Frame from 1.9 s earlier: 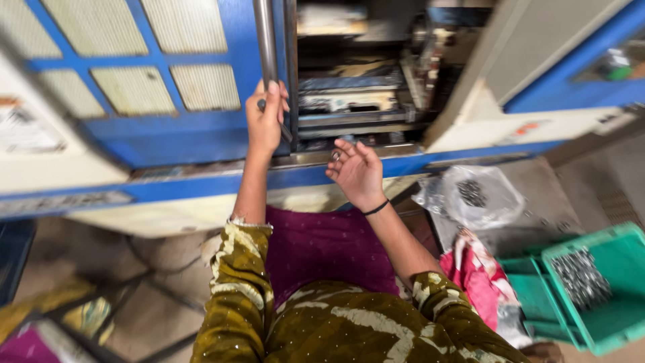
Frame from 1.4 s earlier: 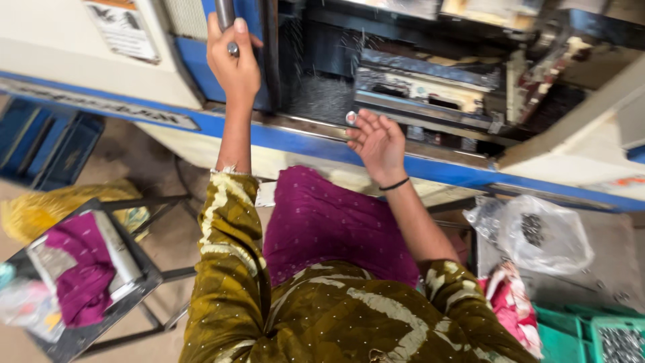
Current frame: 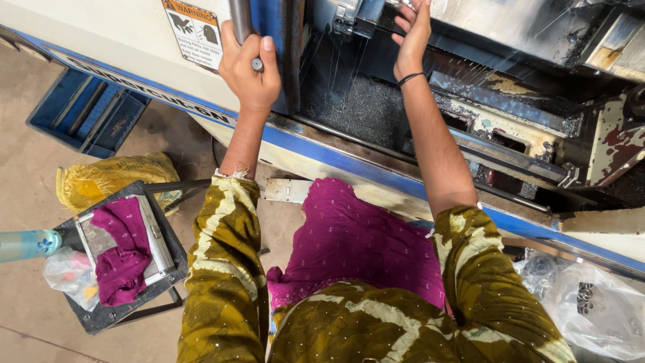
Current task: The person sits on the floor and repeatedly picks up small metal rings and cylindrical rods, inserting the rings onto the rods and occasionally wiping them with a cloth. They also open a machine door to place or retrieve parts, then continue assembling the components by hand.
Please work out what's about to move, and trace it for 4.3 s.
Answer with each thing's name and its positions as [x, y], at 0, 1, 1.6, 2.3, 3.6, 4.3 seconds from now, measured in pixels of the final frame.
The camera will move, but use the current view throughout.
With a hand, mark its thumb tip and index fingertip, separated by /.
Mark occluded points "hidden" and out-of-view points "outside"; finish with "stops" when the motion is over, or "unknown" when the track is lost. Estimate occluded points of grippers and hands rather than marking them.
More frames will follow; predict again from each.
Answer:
blue sliding machine door: [266, 30] [277, 28] [267, 36] [371, 38] [457, 117] [457, 117]
short cylindrical metal rod: [257, 65] [266, 69] [300, 71] [489, 157] [543, 239] [418, 293]
small metal ring: hidden hidden [449, 50] outside hidden hidden
left hand: [268, 36]/[265, 48] [278, 41]/[273, 52] [313, 44]/[308, 52] [526, 148]/[517, 153] [577, 249]/[592, 232] [440, 264]/[434, 285]
right hand: [428, 7]/outside [418, 12]/outside [458, 49]/[450, 46] outside [522, 339]/[558, 354] outside

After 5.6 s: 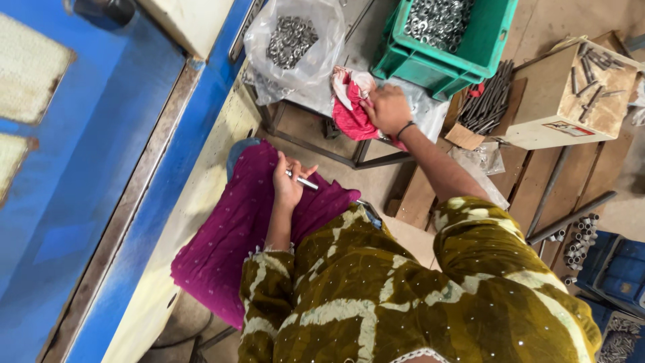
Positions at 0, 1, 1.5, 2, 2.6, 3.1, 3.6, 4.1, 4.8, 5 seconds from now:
short cylindrical metal rod: [302, 180] [304, 177] [305, 172] [298, 166] [297, 166] [297, 167] stops
small metal ring: hidden [372, 104] [379, 103] [403, 90] [435, 72] [440, 74] [462, 67] [445, 87] [429, 106] [456, 92]
red and white cloth: [357, 104] [357, 104] [358, 103] [358, 103] [373, 99] stops
left hand: [278, 155]/[294, 165] [282, 152]/[298, 155] [286, 150]/[297, 146] [286, 153]/[290, 145] stops
right hand: [361, 105]/[373, 104] [375, 115]/[376, 100] [384, 104]/[388, 104] [393, 91]/[394, 96] [435, 69]/[436, 73] [446, 69]/[445, 73] [468, 68]/[464, 65] [463, 85]/[454, 84] [423, 109]/[427, 102] [457, 94]/[461, 93]

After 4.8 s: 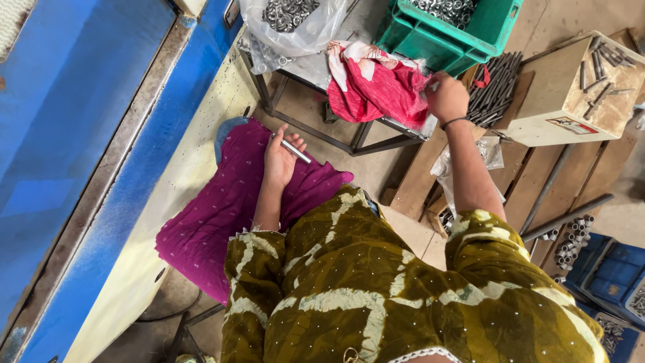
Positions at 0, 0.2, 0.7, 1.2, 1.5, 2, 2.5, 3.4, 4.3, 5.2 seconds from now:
short cylindrical metal rod: [294, 150] [294, 149] [292, 151] [292, 149] [292, 148] [293, 146] [236, 171] [223, 178] stops
small metal ring: [433, 87] [465, 73] [508, 27] outside outside [531, 10] [223, 135] [220, 165] [226, 165] [225, 166]
left hand: [279, 132]/[287, 125] [277, 132]/[285, 125] [275, 131]/[283, 125] [275, 129]/[283, 123] [275, 128]/[284, 122] [278, 127]/[286, 119] [221, 161]/[225, 146] [228, 179]/[220, 176] stops
right hand: [427, 89]/[432, 83] [466, 75]/[470, 74] [512, 31]/[509, 25] outside [572, 4]/[570, 0] [538, 7]/[536, 10] [230, 129]/[223, 126] [225, 158]/[215, 160] [231, 164]/[220, 160] [230, 167]/[220, 164]

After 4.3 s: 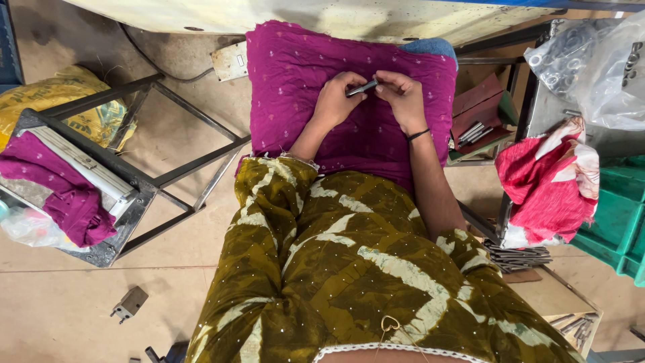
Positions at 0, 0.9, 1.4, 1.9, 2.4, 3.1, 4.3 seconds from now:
right hand: [378, 88]/[378, 73] [375, 88]/[374, 76] [373, 89]/[372, 76] [375, 87]/[373, 73] [373, 88]/[372, 75] [373, 87]/[371, 77] [366, 100]/[362, 83]

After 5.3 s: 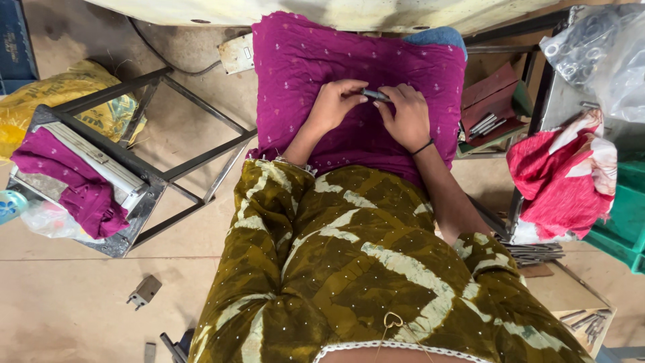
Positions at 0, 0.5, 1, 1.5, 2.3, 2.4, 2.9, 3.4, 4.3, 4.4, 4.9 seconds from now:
left hand: [365, 98]/[367, 82] [365, 99]/[367, 85] [366, 101]/[369, 90] [367, 104]/[368, 94] [368, 101]/[369, 94] [368, 103]/[370, 91] [367, 105]/[366, 95] [367, 106]/[368, 96] [367, 102]/[370, 89] [366, 103]/[367, 92] [366, 107]/[365, 98]

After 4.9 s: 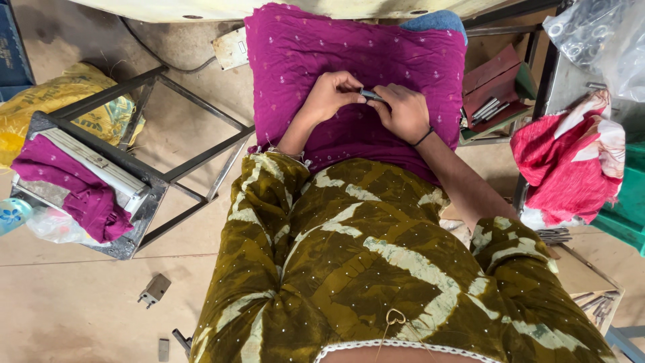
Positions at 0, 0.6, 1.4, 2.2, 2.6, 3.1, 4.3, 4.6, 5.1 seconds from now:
short cylindrical metal rod: [372, 95] [375, 93] [380, 99] [399, 98] [479, 149] [476, 147] [372, 63] stops
small metal ring: [361, 92] [364, 90] [370, 97] [385, 88] hidden hidden hidden [358, 56] [360, 51]
left hand: [362, 98]/[361, 90] [362, 90]/[366, 84] [365, 92]/[368, 93] [382, 88]/[389, 82] [454, 126]/[462, 126] [458, 121]/[469, 115] [354, 51]/[355, 50] [354, 49]/[357, 48] [351, 51]/[360, 42]
right hand: [369, 101]/[376, 92] [373, 97]/[379, 90] [367, 101]/[382, 101] [389, 98]/[394, 88] [473, 142]/[470, 135] [466, 152]/[472, 137] [369, 67]/[369, 50] [365, 68]/[368, 52] [371, 67]/[370, 51]

